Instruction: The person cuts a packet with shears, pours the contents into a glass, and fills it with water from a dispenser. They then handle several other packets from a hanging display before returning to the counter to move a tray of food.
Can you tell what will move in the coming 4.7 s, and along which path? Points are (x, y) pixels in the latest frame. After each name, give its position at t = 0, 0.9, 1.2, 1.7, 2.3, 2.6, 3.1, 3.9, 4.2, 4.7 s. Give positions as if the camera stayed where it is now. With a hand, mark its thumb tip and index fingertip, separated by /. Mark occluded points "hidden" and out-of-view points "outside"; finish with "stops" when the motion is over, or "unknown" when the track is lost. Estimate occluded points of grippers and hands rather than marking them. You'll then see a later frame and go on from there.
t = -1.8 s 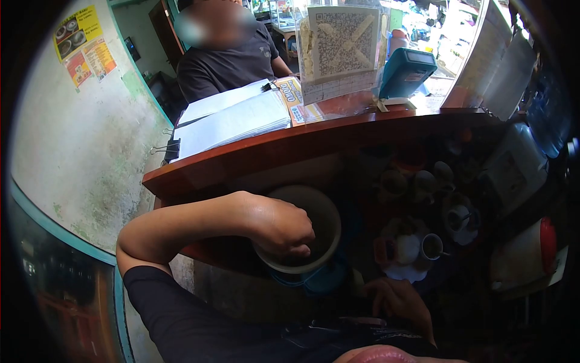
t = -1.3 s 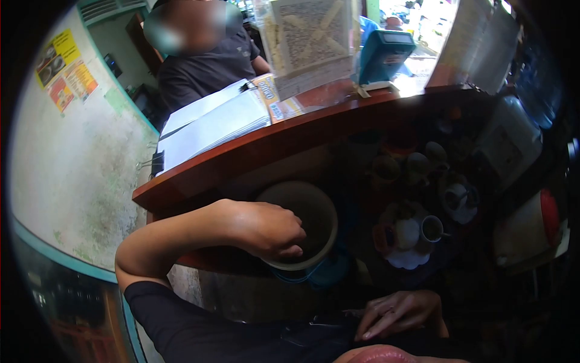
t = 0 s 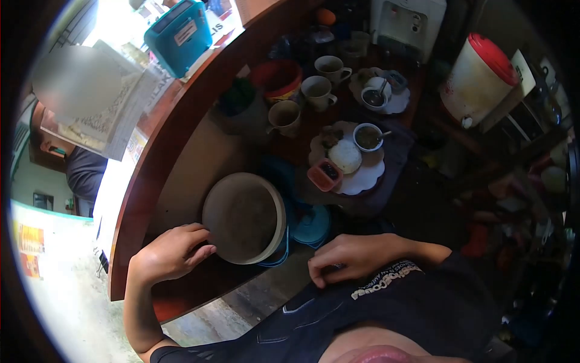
dark purple-grey cloth: (385, 177) (385, 177) (385, 177) (385, 177) (385, 177) (385, 177) (393, 166) (391, 173) (392, 187) (428, 191)
left hand: (214, 250)/(210, 242) (258, 295)/(256, 272) (291, 322)/(290, 297) (336, 279)/(336, 267) (342, 203)/(340, 199) (343, 193)/(338, 189) (339, 194)/(336, 189) (334, 197)/(331, 191) (331, 194)/(326, 188) (333, 192)/(329, 184)
right hand: (328, 284)/(324, 282) (372, 252)/(364, 251) (375, 254)/(367, 253) (385, 249)/(379, 247) (401, 193)/(398, 193) (402, 174)/(403, 167) (394, 161)/(399, 143) (403, 169)/(401, 165) (409, 181)/(414, 183) (456, 190)/(455, 187)

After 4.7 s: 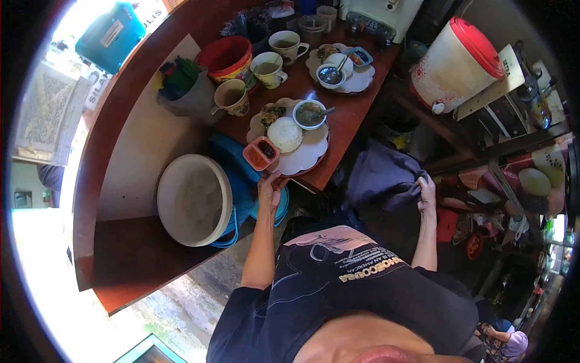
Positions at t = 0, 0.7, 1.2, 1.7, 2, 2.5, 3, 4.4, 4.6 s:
dark purple-grey cloth: (382, 178) (424, 186) (430, 154) hidden hidden hidden hidden hidden hidden
left hand: (277, 174)/(274, 166) (284, 173)/(281, 165) (292, 195)/(287, 187) (304, 225)/(301, 222) (307, 254)/(307, 249) (239, 290)/(240, 286) (71, 267)/(62, 260) (107, 202)/(103, 196) (106, 197)/(101, 186)
right hand: (417, 179)/(415, 175) (437, 197)/(435, 194) (420, 163)/(417, 160) (369, 110)/(365, 108) (355, 118)/(351, 120) (356, 126)/(355, 126) (373, 150)/(375, 148) (362, 127)/(353, 134) (360, 124)/(351, 134)

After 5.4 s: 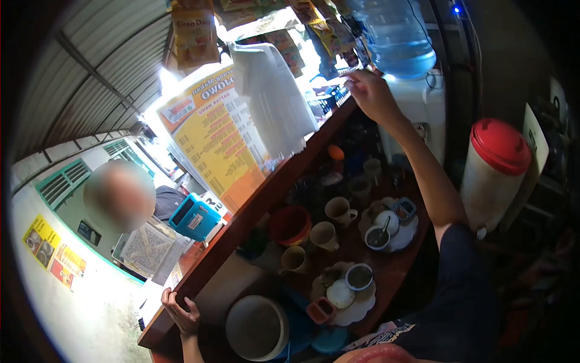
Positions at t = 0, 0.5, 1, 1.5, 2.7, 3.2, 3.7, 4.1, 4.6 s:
right hand: (347, 84)/(344, 77) (270, 42)/(267, 37) (292, 36)/(283, 28) (313, 34)/(323, 20) (319, 5)/(323, 5) (325, 13)/(325, 18) (337, 31)/(341, 26) (316, 75)/(311, 76) (320, 96)/(323, 92)

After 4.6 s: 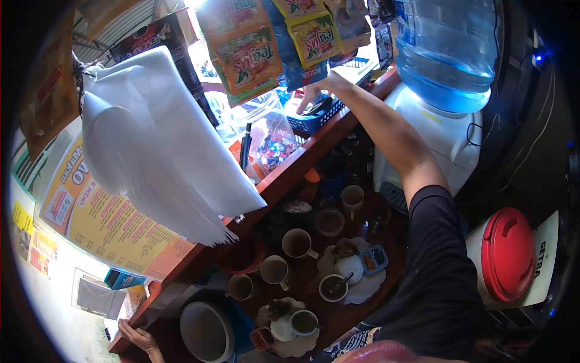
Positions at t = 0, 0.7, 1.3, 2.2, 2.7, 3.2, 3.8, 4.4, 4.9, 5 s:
right hand: (300, 103)/(309, 95) (312, 68)/(317, 60) (322, 76)/(324, 69) (358, 3)/(352, 7) (278, 17)/outside (200, 15)/(190, 5) (227, 12)/(227, 1) unknown

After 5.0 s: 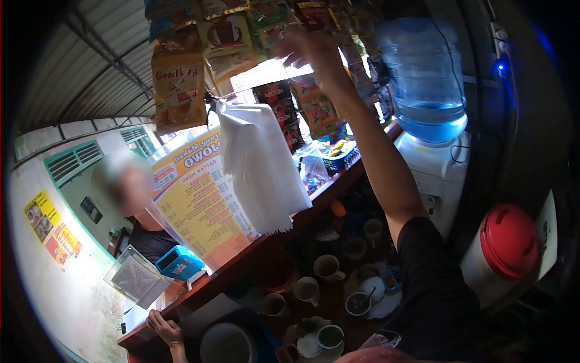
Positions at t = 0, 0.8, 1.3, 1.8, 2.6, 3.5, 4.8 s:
right hand: (286, 41)/(279, 45) (344, 32)/(356, 24) (347, 47)/(346, 41) (359, 79)/(357, 74) (347, 143)/(349, 136) (347, 123)/(347, 122) (352, 156)/(352, 147)

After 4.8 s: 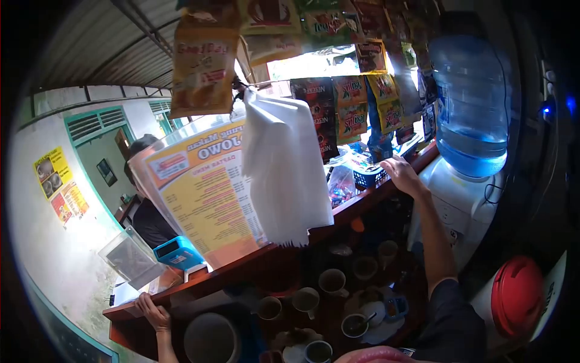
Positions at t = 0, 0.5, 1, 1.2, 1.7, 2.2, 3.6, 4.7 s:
left hand: (158, 304)/(146, 295) (158, 304)/(148, 294) (157, 307)/(148, 297) (158, 306)/(149, 298) (157, 307)/(149, 301) (156, 307)/(149, 301) (157, 309)/(148, 300) (203, 360)/(205, 355)
right hand: (385, 174)/(386, 165) outside/(338, 343) unknown

